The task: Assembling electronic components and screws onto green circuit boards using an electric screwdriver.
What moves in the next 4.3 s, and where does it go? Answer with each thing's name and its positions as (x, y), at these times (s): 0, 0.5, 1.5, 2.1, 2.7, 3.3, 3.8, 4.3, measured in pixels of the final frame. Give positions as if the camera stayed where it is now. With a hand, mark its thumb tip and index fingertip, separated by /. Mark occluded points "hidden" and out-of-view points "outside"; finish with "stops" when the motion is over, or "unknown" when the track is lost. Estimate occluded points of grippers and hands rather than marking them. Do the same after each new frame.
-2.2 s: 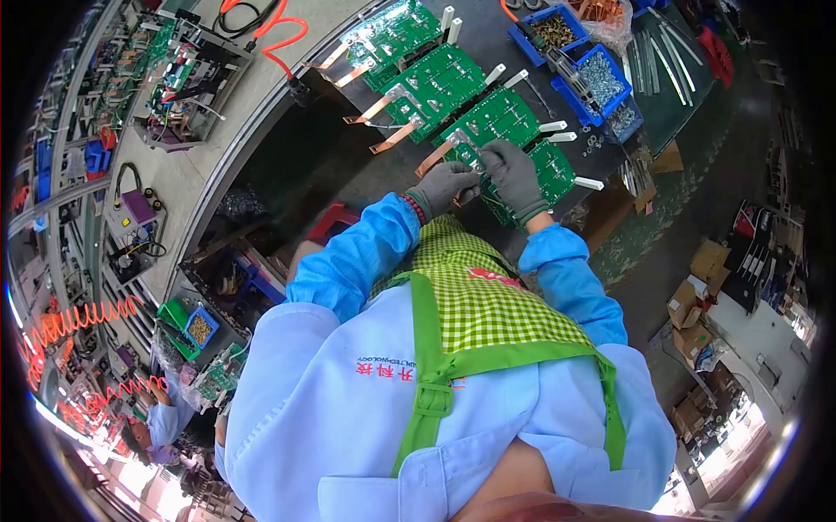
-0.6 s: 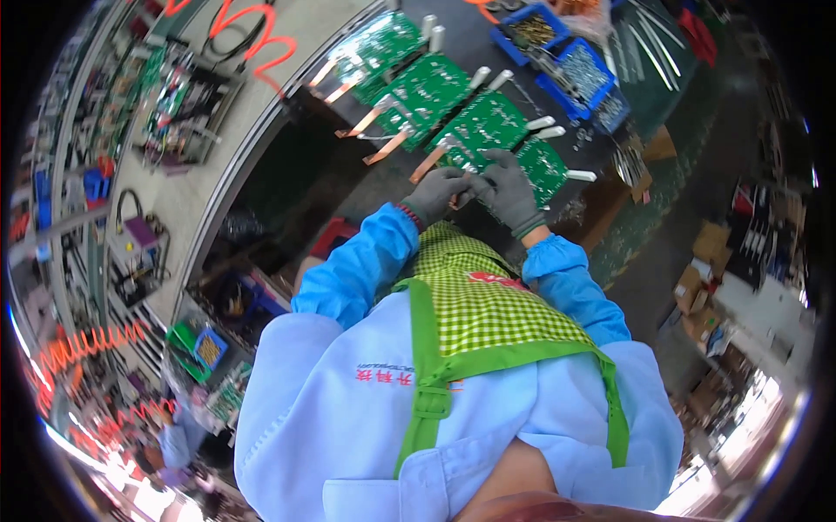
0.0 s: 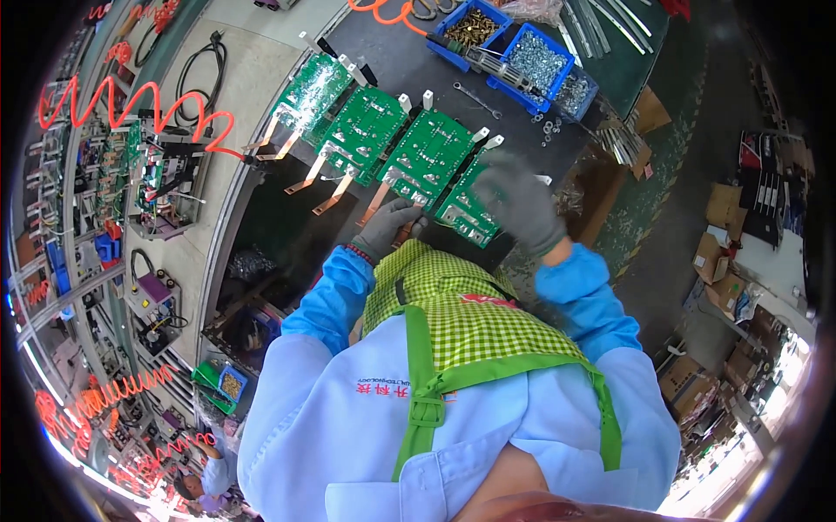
bent copper strip: hidden hidden hidden hidden hidden hidden (600, 67) (491, 241)
bent copper strip: hidden hidden hidden hidden hidden hidden (626, 50) (485, 194)
left hand: (417, 209)/(421, 211) (396, 258)/(401, 255) (423, 225)/(429, 226) (427, 215)/(442, 225) (434, 225)/(438, 226) (439, 231)/(442, 231) (441, 225)/(445, 218) (451, 222)/(454, 226)
right hand: (480, 194)/(484, 182) (562, 100)/(562, 91) (536, 80)/(538, 76) (520, 37)/(521, 30) outside outside (607, 52)/(594, 53) (510, 225)/(498, 210)

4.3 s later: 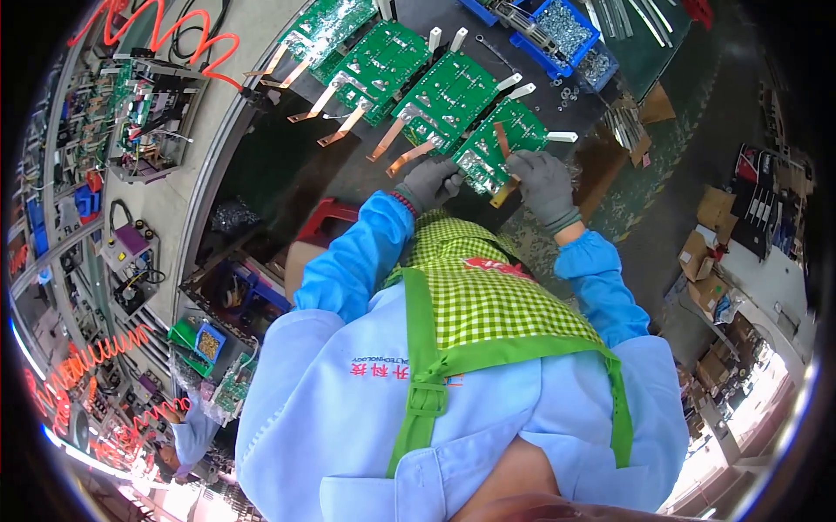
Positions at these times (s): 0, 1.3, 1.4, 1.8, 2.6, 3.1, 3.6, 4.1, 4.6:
bent copper strip: (503, 193) (454, 204) (455, 203) (445, 190) hidden hidden hidden (453, 178) (449, 193)
right hand: (523, 178)/(513, 162) (459, 185)/(447, 197) (460, 185)/(448, 196) (478, 195)/(472, 202) (586, 67)/(583, 67) (585, 67)/(583, 66) (590, 70)/(585, 64) (565, 40)/(561, 36) (558, 38)/(556, 38)

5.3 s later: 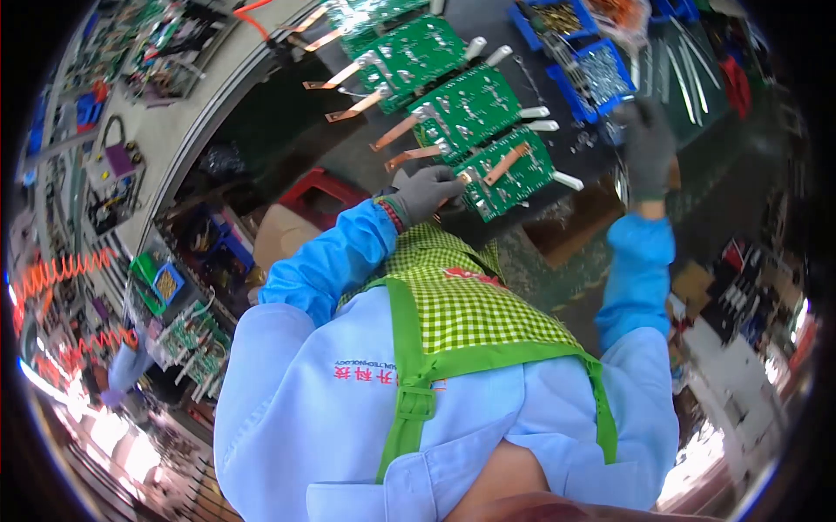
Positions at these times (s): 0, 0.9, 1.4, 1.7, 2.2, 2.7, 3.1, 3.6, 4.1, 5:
right hand: (620, 116)/(621, 105) (483, 175)/(485, 162) (481, 187)/(479, 171) (479, 184)/(480, 169) stops

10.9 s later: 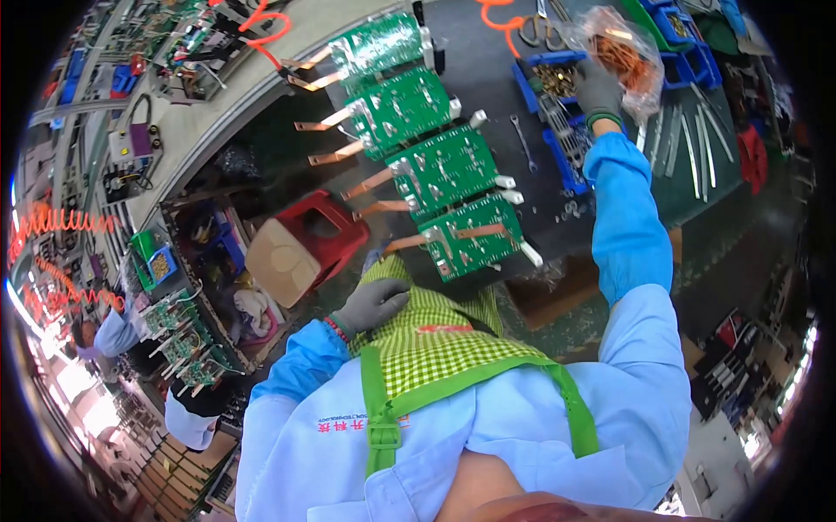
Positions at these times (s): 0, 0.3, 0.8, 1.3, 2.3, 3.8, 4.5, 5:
bent copper strip: (481, 231) (481, 231) (470, 236) (472, 237) (444, 289) (433, 270) stops
left hand: (404, 299)/(405, 287) (453, 287)/(468, 278) (425, 273)/(435, 269) (453, 269)/(454, 267) (457, 265)/(463, 259) (435, 267)/(428, 278) stops
right hand: (585, 76)/(585, 71) (496, 279)/(498, 264) (491, 241)/(490, 217) (509, 250)/(505, 241) (449, 316)/(455, 309) (603, 200)/(607, 189) (619, 187)/(616, 177) (541, 218)/(539, 214)

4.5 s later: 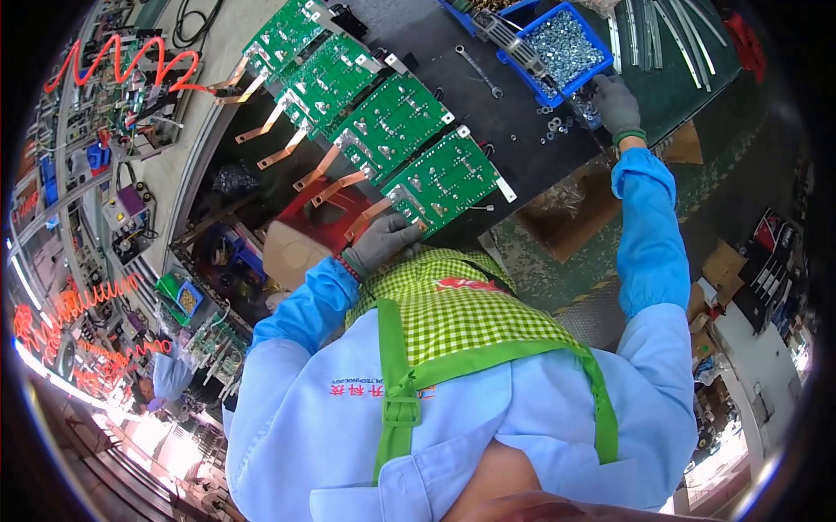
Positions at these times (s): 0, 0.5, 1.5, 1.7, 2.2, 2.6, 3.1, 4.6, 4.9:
bent copper strip: (417, 227) (422, 228) (425, 227) (426, 226) (423, 233) hidden hidden (412, 246) (414, 245)
left hand: (420, 226)/(418, 238) (424, 227)/(421, 238) (424, 230)/(423, 238) (424, 230)/(423, 237) (432, 225)/(431, 233) stops
right hand: (604, 92)/(597, 81) (524, 145)/(522, 141) (564, 52)/(569, 43) (591, 59)/(594, 55) (431, 221)/(433, 211) (437, 213)/(440, 204) (432, 220)/(431, 208) (432, 225)/(433, 215) (433, 218)/(439, 210)

